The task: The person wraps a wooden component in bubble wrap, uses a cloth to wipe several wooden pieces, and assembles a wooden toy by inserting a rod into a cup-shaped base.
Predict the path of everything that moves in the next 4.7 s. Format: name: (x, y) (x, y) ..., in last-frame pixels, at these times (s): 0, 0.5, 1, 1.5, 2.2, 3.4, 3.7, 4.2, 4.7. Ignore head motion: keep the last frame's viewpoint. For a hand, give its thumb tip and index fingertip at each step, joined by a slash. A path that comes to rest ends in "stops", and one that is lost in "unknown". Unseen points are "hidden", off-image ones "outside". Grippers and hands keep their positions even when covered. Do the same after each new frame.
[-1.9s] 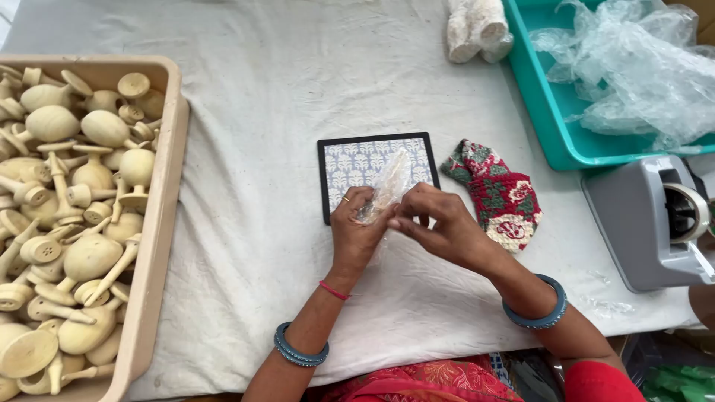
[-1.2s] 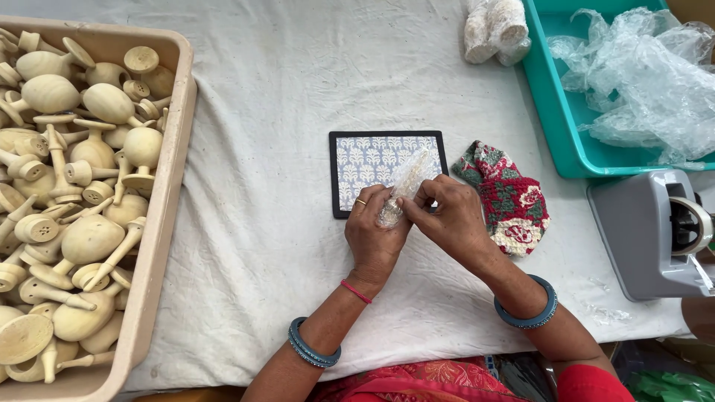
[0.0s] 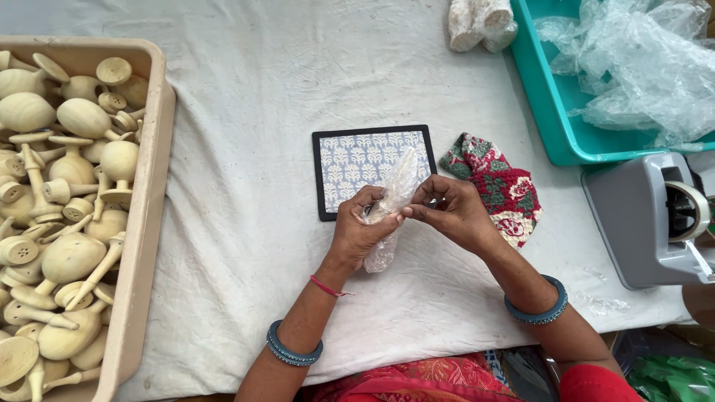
bubble-wrapped wooden piece: (393, 203) (387, 206) (383, 209) (385, 209) (391, 204) (392, 228) (398, 213) (399, 196) (399, 217)
left hand: (401, 217)/(396, 200) (389, 206)/(394, 196) (377, 201)/(392, 193) (380, 206)/(391, 189) (387, 198)/(383, 179) (386, 217)/(405, 197) (386, 198)/(396, 180) (390, 207)/(384, 175) (388, 209)/(401, 196)
right hand: (407, 211)/(414, 206) (401, 206)/(413, 214) (398, 219)/(396, 191) (412, 205)/(404, 166) (408, 204)/(403, 167) (412, 219)/(392, 213) (408, 204)/(398, 192) (427, 194)/(434, 163) (419, 204)/(426, 204)

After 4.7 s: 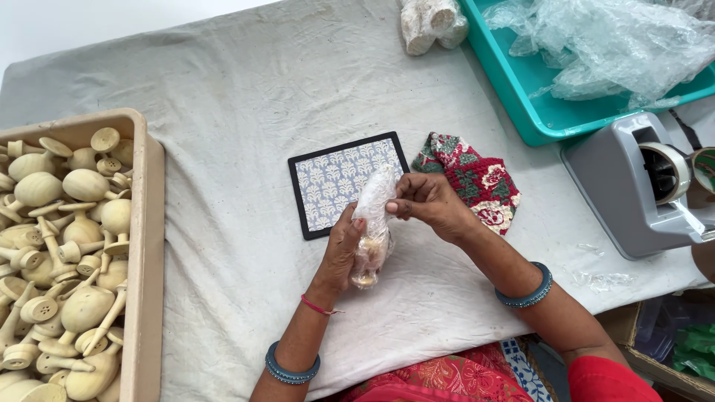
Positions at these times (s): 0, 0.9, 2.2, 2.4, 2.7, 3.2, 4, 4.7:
bubble-wrapped wooden piece: (374, 221) (375, 218) (372, 222) (371, 218) (371, 216) (367, 216) (377, 212) (376, 204)
left hand: (359, 216)/(375, 201) (376, 220)/(372, 194) (371, 219)/(368, 207) (368, 217)/(363, 202) (369, 216)/(361, 199) (366, 215)/(358, 199) (372, 217)/(374, 208) (378, 219)/(368, 194)
right hand: (391, 206)/(399, 205) (382, 209)/(381, 191) outside outside outside/(713, 220) outside outside (386, 215)/(401, 217)

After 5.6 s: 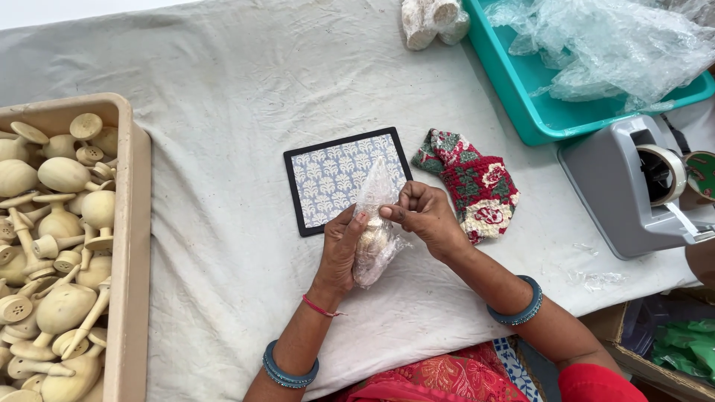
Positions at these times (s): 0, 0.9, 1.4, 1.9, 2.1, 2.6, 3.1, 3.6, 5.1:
bubble-wrapped wooden piece: (375, 221) (350, 206) (361, 208) (376, 185) (378, 186) (342, 171) (358, 181) (368, 191) (351, 188)
left hand: (363, 215)/(377, 206) (339, 199)/(352, 188) (350, 203)/(366, 192) (375, 221)/(366, 194) (371, 220)/(368, 194) (343, 202)/(342, 184) (357, 215)/(343, 192) (364, 224)/(354, 196) (342, 210)/(336, 195)
right hand: (384, 210)/(404, 211) (370, 236)/(373, 222) (366, 236)/(357, 211) (378, 212)/(380, 201) (380, 213)/(377, 193) (406, 196)/(402, 184) (377, 213)/(379, 184) (378, 208)/(385, 202) (707, 218)/(702, 223)

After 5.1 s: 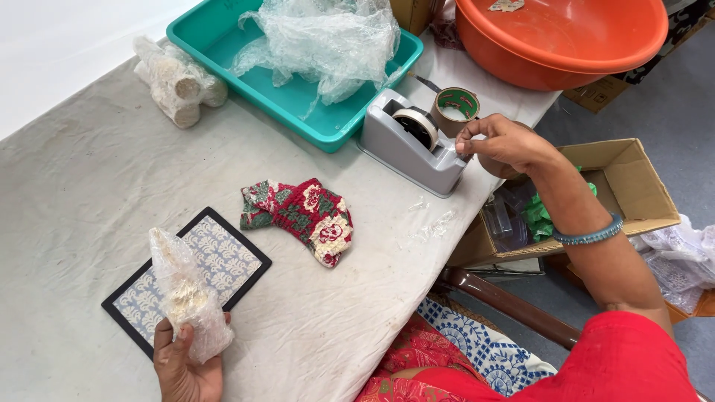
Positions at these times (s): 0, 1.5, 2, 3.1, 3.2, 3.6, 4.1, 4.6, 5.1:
bubble-wrapped wooden piece: (187, 295) (198, 288) (193, 289) (213, 281) (211, 280) (192, 292) (203, 287) (216, 288) (215, 270)
left hand: (186, 325)/(177, 311) (210, 311)/(190, 299) (214, 308)/(194, 298) (214, 318)/(202, 290) (219, 310)/(204, 293) (191, 312)/(186, 300) (182, 316)/(190, 299) (187, 317)/(209, 297) (231, 314)/(193, 296)
right hand: (457, 150)/(459, 153) (280, 342)/(291, 326) (208, 312)/(228, 305) (219, 297)/(243, 296) (223, 298)/(248, 297) (227, 312)/(223, 294) (228, 307)/(234, 292) (220, 320)/(208, 272) (227, 289)/(223, 267)

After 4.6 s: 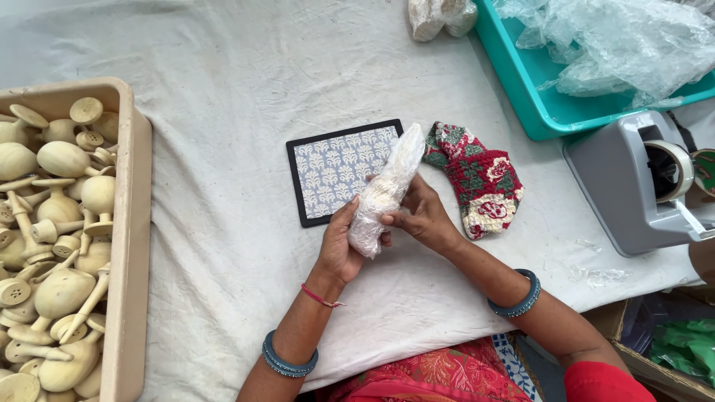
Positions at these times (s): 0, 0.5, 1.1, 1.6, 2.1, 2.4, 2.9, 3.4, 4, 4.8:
bubble-wrapped wooden piece: (387, 190) (400, 174) (386, 186) (365, 195) (365, 187) (362, 185) (354, 186) (371, 180) stops
left hand: (352, 196)/(372, 193) (398, 218)/(381, 183) (376, 208)/(370, 182) (358, 212)/(350, 187) (357, 209)/(349, 182) (356, 207)/(346, 181) (346, 203)/(343, 188) (362, 206)/(355, 179) (368, 206)/(352, 176) (375, 213)/(362, 180)
right hand: (381, 217)/(387, 173) (395, 196)/(394, 176) (405, 185)/(391, 182) outside (710, 222)/(705, 225) outside (714, 251)/(705, 252) (601, 252)/(597, 245) (374, 206)/(388, 204) (379, 206)/(389, 202)

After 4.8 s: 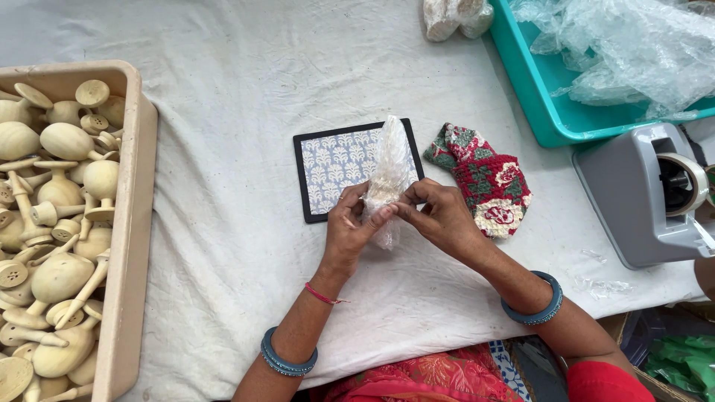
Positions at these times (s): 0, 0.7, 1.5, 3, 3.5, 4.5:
bubble-wrapped wooden piece: (388, 182) (378, 181) (363, 167) (376, 95) (377, 95) (375, 104)
left hand: (391, 214)/(378, 181) (369, 201)/(374, 180) (359, 191)/(357, 172) (367, 99)/(372, 86) (347, 97)/(363, 90) (351, 102)/(360, 91)
right hand: (395, 208)/(405, 205) (392, 206)/(405, 190) (375, 214)/(381, 162) (397, 124)/(377, 118) (391, 131)/(393, 111) (397, 124)/(399, 106)

